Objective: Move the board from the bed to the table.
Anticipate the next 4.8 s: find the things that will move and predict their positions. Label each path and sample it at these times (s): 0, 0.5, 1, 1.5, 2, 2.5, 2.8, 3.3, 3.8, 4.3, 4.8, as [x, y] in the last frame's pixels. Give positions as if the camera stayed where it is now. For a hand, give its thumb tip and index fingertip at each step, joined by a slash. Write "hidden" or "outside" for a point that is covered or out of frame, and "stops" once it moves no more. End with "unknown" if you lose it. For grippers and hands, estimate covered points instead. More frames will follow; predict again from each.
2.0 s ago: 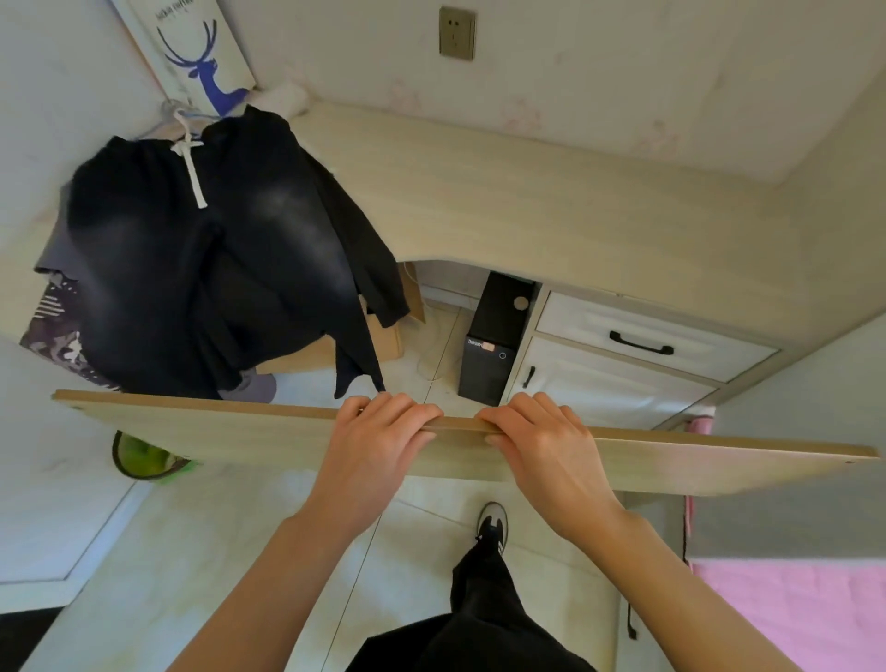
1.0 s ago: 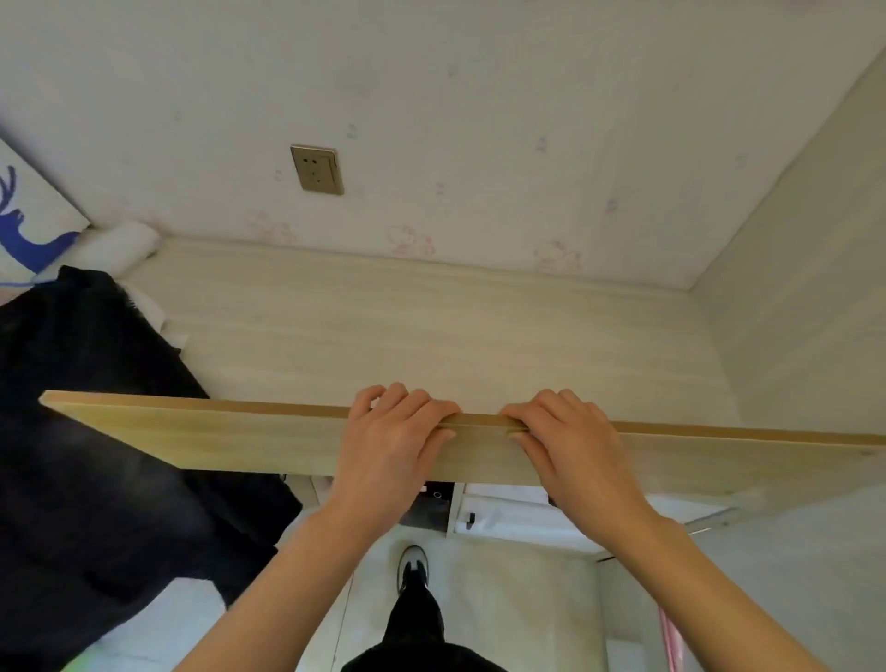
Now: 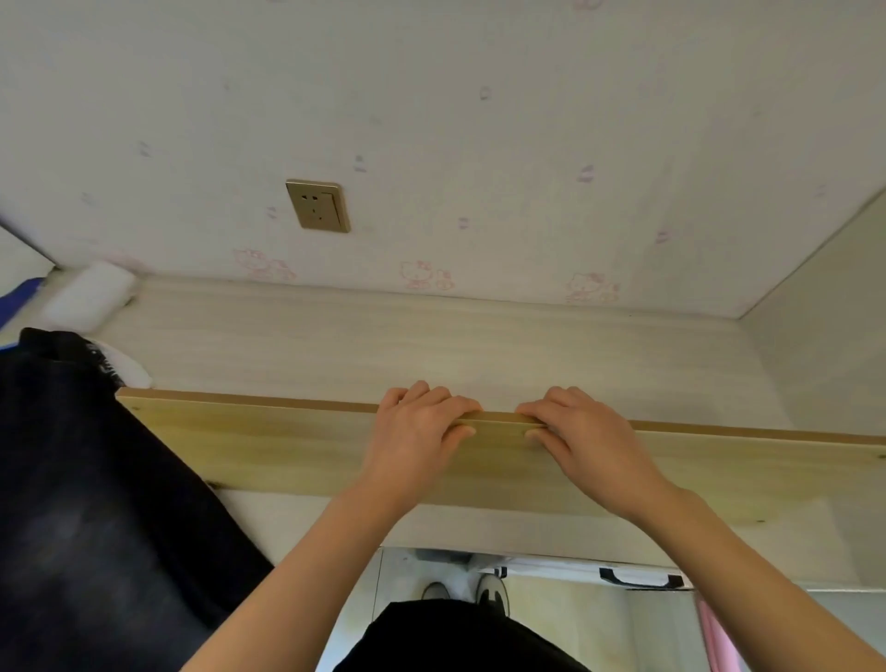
long wooden board: [496, 461] [488, 440] [472, 441] [452, 429] [454, 436] [452, 439] [451, 441] [453, 439] [452, 425] [452, 428] [442, 430]
left hand: [470, 425]/[474, 410] [453, 392]/[452, 369] [426, 431]/[419, 388] [414, 427]/[403, 395] [414, 432]/[404, 401] [414, 435]/[405, 404] [401, 440]/[391, 409] [384, 460]/[372, 424] [382, 444]/[372, 407] [382, 445]/[370, 409] [402, 463]/[388, 433]
right hand: [528, 427]/[510, 409] [503, 395]/[497, 368] [486, 390]/[482, 361] [459, 386]/[458, 362] [461, 394]/[462, 368] [475, 367]/[468, 361] [497, 431]/[496, 399] [515, 480]/[524, 447] [513, 461]/[529, 421] [513, 460]/[529, 427] [524, 478]/[536, 437]

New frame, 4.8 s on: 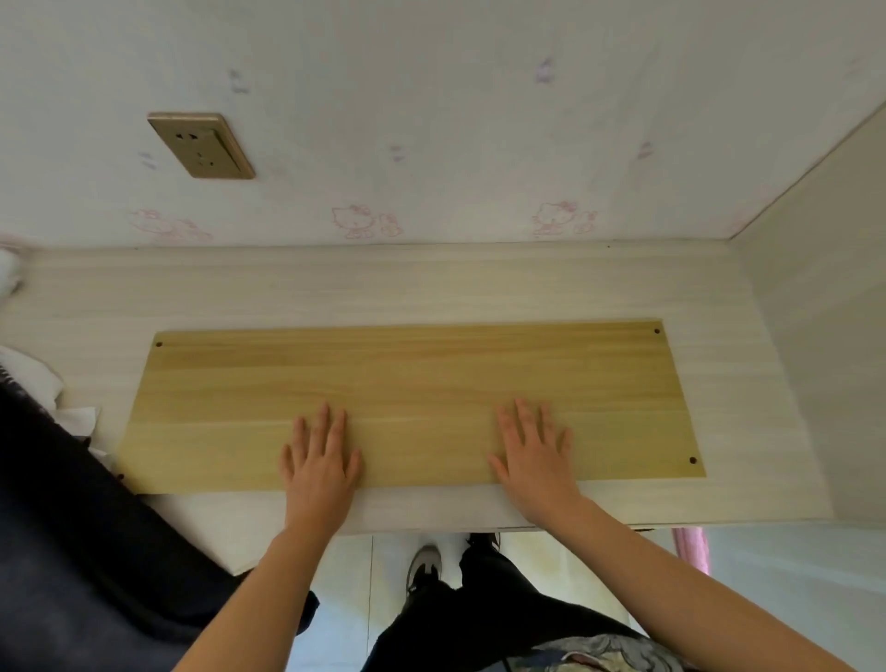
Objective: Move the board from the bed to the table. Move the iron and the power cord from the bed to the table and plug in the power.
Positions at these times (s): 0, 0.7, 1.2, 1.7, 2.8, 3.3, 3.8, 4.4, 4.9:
left hand: [357, 448]/[339, 414] [410, 565]/[426, 527] outside/[569, 658] outside outside outside outside outside outside
right hand: [490, 450]/[502, 403] [477, 593]/[505, 555] outside outside outside outside outside outside outside

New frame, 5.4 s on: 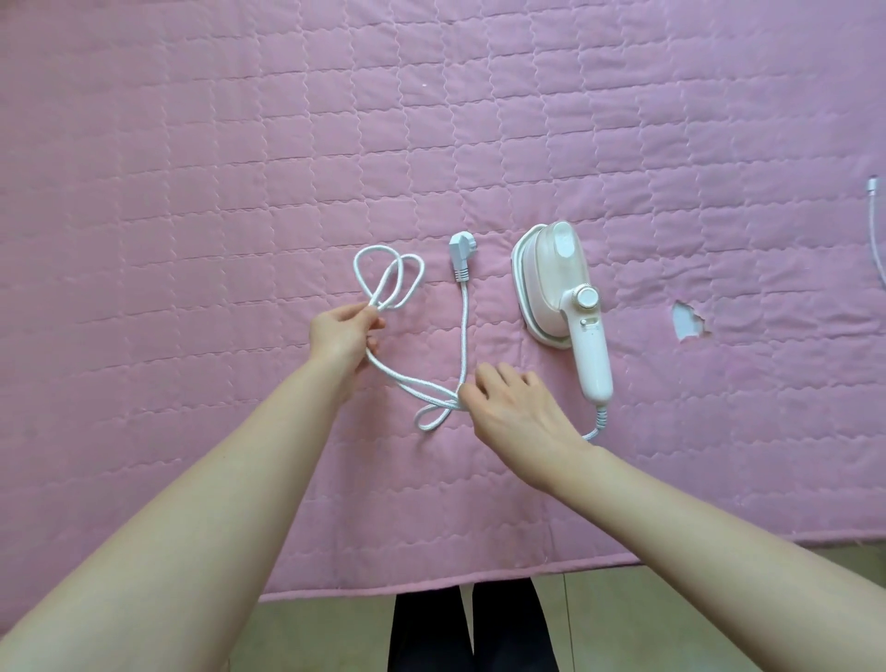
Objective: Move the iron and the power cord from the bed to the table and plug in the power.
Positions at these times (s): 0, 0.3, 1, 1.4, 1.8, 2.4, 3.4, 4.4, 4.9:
small cream handheld iron: [565, 294] [565, 294] [565, 294] [565, 294] [565, 294] [565, 293] [581, 288] [618, 308] [611, 475]
white power cord with plug: [413, 353] [430, 373] [453, 389] [468, 357] [462, 334] [494, 327] [510, 310] [362, 402] outside
white iron resting base: [534, 288] [534, 288] [534, 288] [534, 288] [534, 288] [534, 288] [532, 281] [394, 371] [111, 628]
left hand: [375, 314]/[383, 313] [387, 378]/[408, 374] [449, 399]/[414, 340] [475, 384]/[459, 346] [473, 338]/[450, 341] [513, 323]/[510, 320] [537, 305]/[509, 301] [373, 371]/[364, 379] [58, 658]/outside
right hand: [517, 426]/[485, 401] [518, 389]/[496, 377] [510, 404]/[498, 394] [496, 366]/[486, 341] [578, 318]/[579, 273] [570, 326]/[588, 303] [586, 327]/[606, 304] [643, 373]/[691, 341] outside

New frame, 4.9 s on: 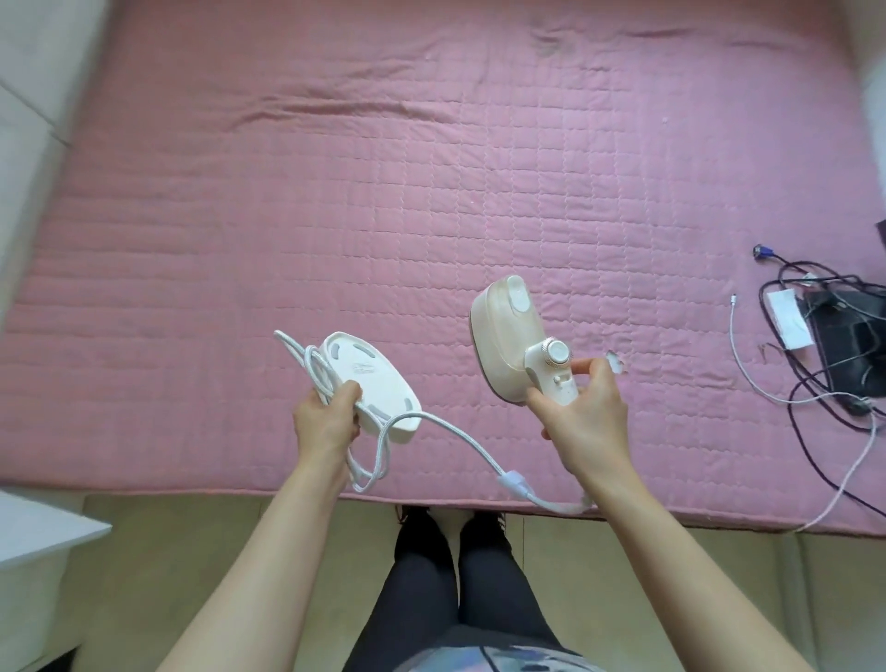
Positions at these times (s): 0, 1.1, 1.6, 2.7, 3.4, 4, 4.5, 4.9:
small cream handheld iron: [523, 349] [365, 542] outside outside outside outside outside outside
white power cord with plug: [343, 409] outside outside outside outside outside outside outside
white iron resting base: [371, 387] outside outside outside outside outside outside outside
left hand: [355, 392]/[349, 399] outside outside outside outside outside outside outside
right hand: [529, 387]/[559, 374] [421, 571]/[454, 550] outside outside outside outside outside outside

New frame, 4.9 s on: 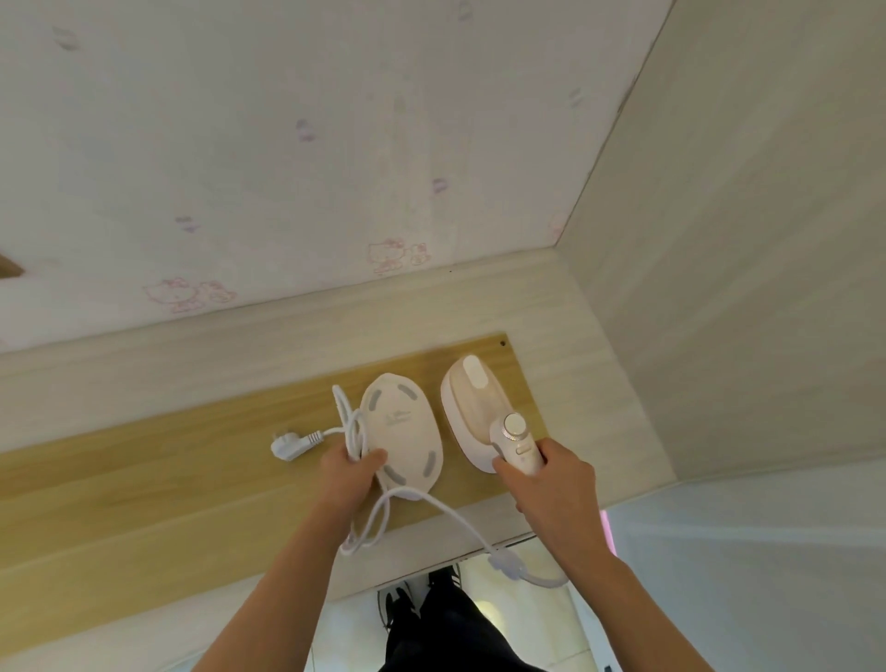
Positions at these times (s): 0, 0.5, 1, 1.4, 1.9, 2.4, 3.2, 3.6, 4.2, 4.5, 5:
small cream handheld iron: [487, 418] [480, 413] [450, 426] [443, 427] [441, 427] [444, 426] [453, 403] stops
white power cord with plug: [360, 454] [382, 455] [347, 463] [263, 461] [233, 460] [208, 461] [91, 482] [86, 474] [129, 482] [101, 505] [23, 523]
white iron resting base: [401, 435] [426, 430] [413, 408] stops
left hand: [383, 457]/[379, 453] [404, 458]/[403, 448] [369, 465]/[366, 463] [285, 459]/[283, 463] [254, 455]/[259, 453] [233, 453]/[238, 453] [109, 443]/[110, 417] outside outside outside/[4, 469] outside
right hand: [497, 461]/[519, 472] [489, 453]/[511, 463] [452, 467]/[472, 477] [427, 467]/[445, 482] [425, 470]/[445, 483] [425, 466]/[452, 476] [196, 564]/[216, 579] [298, 462]/[304, 487] [182, 427]/[195, 451] [70, 380]/[55, 434] outside

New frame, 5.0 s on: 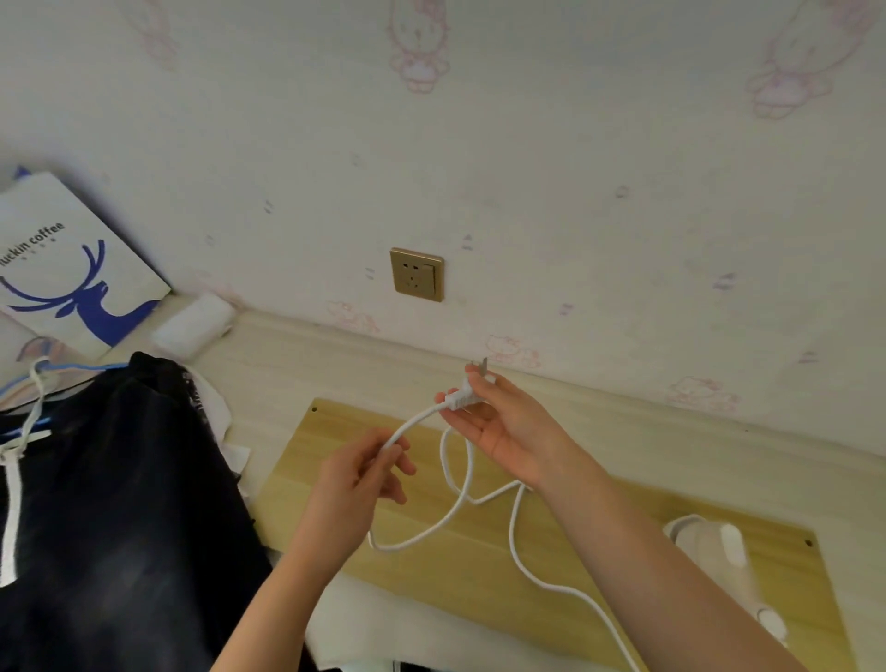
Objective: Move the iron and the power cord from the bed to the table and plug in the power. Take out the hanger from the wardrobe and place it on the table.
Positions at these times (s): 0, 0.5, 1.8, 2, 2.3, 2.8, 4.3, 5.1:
white power cord with plug: [464, 496] [428, 465] [431, 418] [429, 418] [430, 415] [434, 417] [503, 490] [503, 490]
left hand: [391, 446]/[409, 448] [363, 388]/[380, 380] [398, 306]/[408, 302] [399, 300]/[411, 302] [400, 296]/[412, 298] [400, 297]/[411, 304] outside outside
right hand: [463, 380]/[461, 379] [412, 344]/[416, 330] [411, 295]/[406, 303] [409, 294]/[404, 299] [411, 291]/[406, 299] [411, 291]/[416, 297] outside outside

